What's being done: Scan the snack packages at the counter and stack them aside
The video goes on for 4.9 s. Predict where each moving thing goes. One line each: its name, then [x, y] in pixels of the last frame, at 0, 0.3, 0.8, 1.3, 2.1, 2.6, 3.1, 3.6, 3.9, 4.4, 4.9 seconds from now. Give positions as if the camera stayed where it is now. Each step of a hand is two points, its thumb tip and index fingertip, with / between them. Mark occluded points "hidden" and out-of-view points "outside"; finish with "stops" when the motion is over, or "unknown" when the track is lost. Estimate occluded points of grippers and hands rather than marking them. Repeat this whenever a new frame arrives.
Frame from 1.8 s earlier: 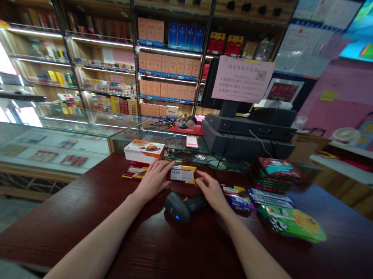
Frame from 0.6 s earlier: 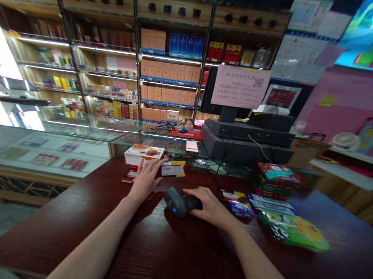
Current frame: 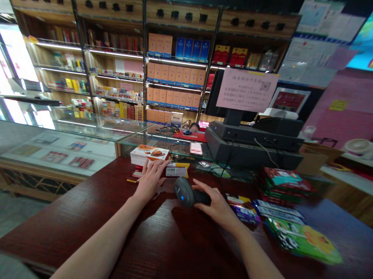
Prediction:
black handheld barcode scanner: [190, 194] [191, 193] [188, 203] [186, 211] stops
red and yellow chocolate bar: [174, 170] [174, 170] [175, 170] [175, 170] [186, 178] [185, 180] [188, 177] [188, 177] [190, 179] [186, 179] [156, 171]
left hand: [164, 177]/[169, 161] [164, 176]/[169, 161] [163, 176]/[169, 161] [164, 176]/[170, 161] [175, 181]/[182, 167] [172, 181]/[180, 166] [175, 178]/[177, 164] [177, 177]/[176, 172] [180, 182]/[179, 169] [172, 183]/[176, 167] [144, 172]/[145, 162]
right hand: [197, 205]/[194, 180] [199, 203]/[195, 179] [197, 213]/[190, 184] [195, 229]/[186, 195] [201, 186]/[200, 174] [200, 189]/[197, 177] [199, 187]/[197, 177] [200, 190]/[198, 176] [203, 190]/[202, 172] [200, 190]/[198, 168] [172, 179]/[166, 162]

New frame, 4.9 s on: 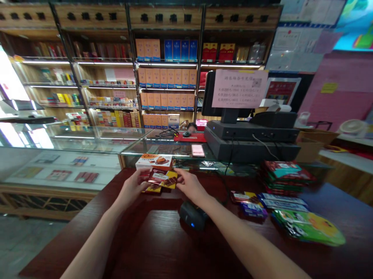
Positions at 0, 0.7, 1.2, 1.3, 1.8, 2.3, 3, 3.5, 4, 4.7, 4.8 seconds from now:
red and yellow chocolate bar: [163, 179] [170, 187] [170, 185] [168, 184] [152, 182] stops
left hand: [152, 183]/[151, 172] [161, 190]/[160, 181] [161, 195]/[162, 179] [157, 194]/[157, 178] [141, 188]/[141, 174] [139, 188]/[139, 175] [137, 191]/[141, 177] [148, 183]/[150, 178] [181, 180]/[183, 177] [223, 187]/[229, 182] [230, 193]/[236, 184]
right hand: [179, 185]/[172, 170] [186, 182]/[182, 174] [182, 184]/[179, 176] [179, 183]/[177, 176] [163, 185]/[162, 179] [158, 187]/[156, 182] [161, 186]/[160, 180] [184, 185]/[179, 181] [213, 185]/[206, 180] [251, 192]/[241, 184] [254, 193]/[243, 185]

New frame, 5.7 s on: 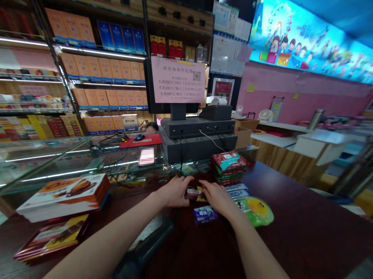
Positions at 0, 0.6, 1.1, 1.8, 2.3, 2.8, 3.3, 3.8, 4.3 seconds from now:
red and yellow chocolate bar: [196, 194] [183, 187] [169, 192] [140, 201] [135, 204] stops
left hand: [187, 201]/[194, 180] [174, 195]/[181, 177] [151, 206]/[159, 181] [116, 221]/[119, 193] [114, 219]/[108, 196] [114, 219]/[109, 200] [113, 219]/[112, 202] stops
right hand: [206, 189]/[199, 181] [193, 196]/[190, 176] [183, 202]/[179, 179] [160, 207]/[153, 185] [158, 206]/[148, 187] [159, 209]/[150, 189] stops

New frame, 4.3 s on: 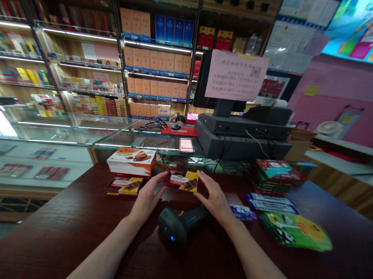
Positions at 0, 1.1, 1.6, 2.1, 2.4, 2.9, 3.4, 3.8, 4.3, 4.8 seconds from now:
black handheld barcode scanner: [180, 223] [180, 223] [180, 223] [180, 223] [180, 223] [180, 223] [178, 223] [182, 204] [186, 198] [187, 198]
red and yellow chocolate bar: [182, 181] [187, 177] [182, 181] [179, 182] [177, 182] [168, 177] [162, 174] stops
left hand: [165, 186]/[166, 174] [168, 189]/[170, 171] [167, 190]/[167, 167] [165, 188]/[169, 170] [165, 189]/[169, 170] [157, 184]/[160, 167] [152, 182]/[155, 165] stops
right hand: [198, 192]/[197, 172] [202, 181]/[198, 181] [196, 184]/[193, 182] [194, 186]/[191, 183] [193, 188]/[190, 180] [195, 203]/[190, 188] [190, 233]/[175, 212] [191, 216]/[183, 198] [194, 210]/[188, 185] [195, 210]/[188, 183]

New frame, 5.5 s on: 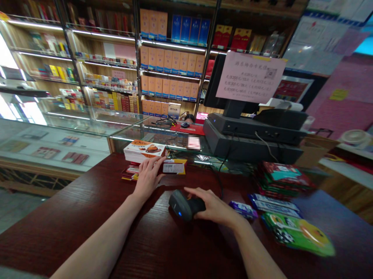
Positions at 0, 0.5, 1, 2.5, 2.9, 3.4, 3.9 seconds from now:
red and yellow chocolate bar: [171, 167] [177, 171] [185, 176] [190, 170] [190, 171] [180, 167] [163, 164]
left hand: [162, 173]/[165, 158] [166, 176]/[171, 160] [172, 179]/[179, 165] [176, 174]/[175, 171] [177, 175]/[175, 168] [168, 173]/[166, 163] [150, 171]/[150, 160]
right hand: [195, 217]/[183, 189] [201, 186]/[197, 173] [198, 186]/[194, 173] [200, 181]/[199, 170] [202, 180]/[203, 170] [194, 173]/[193, 165] [179, 165]/[177, 159]

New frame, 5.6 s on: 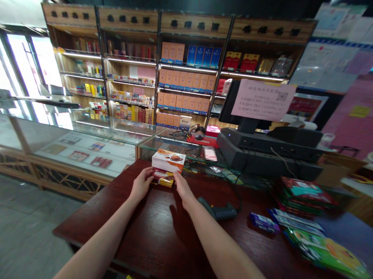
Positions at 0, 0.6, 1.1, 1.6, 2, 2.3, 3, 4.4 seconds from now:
small purple candy pack: [264, 223] [264, 223] [264, 223] [264, 223] [264, 223] [264, 223] [264, 223] [249, 209]
left hand: [153, 177]/[153, 169] [152, 177]/[153, 169] [146, 173]/[150, 166] [167, 172]/[172, 167] [190, 175]/[194, 172] [202, 179]/[206, 177] [230, 190]/[234, 190] [242, 204]/[245, 202]

